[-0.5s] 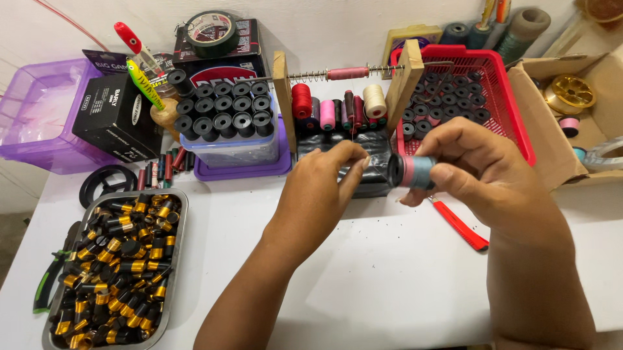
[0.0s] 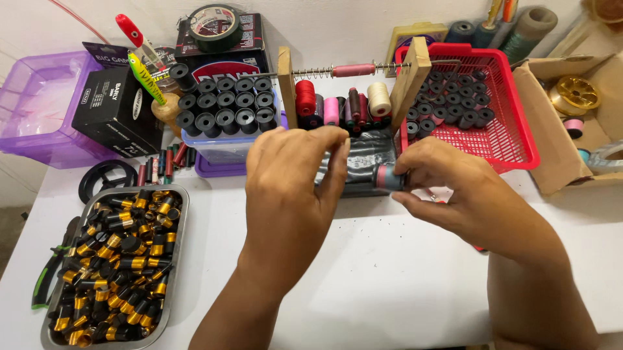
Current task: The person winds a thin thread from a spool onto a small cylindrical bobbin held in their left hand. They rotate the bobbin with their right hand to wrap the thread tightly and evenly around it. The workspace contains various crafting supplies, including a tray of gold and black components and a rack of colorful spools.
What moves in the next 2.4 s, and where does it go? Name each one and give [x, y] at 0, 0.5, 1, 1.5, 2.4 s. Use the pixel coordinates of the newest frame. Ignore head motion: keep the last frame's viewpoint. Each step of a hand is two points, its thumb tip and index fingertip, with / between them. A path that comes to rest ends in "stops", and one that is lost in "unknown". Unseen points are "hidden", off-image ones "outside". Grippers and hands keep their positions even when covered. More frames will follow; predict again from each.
black bobbin with blue and pink thread: [390, 177] [423, 139] [425, 135] [428, 132] [429, 119]
left hand: [343, 146]/[346, 142] [359, 188]/[361, 194] [372, 196]/[373, 199] [370, 195]/[371, 199] [380, 194]/[379, 200]
right hand: [397, 201]/[393, 178] [422, 159]/[437, 125] [432, 152]/[424, 125] [433, 149]/[431, 124] [438, 133]/[444, 108]

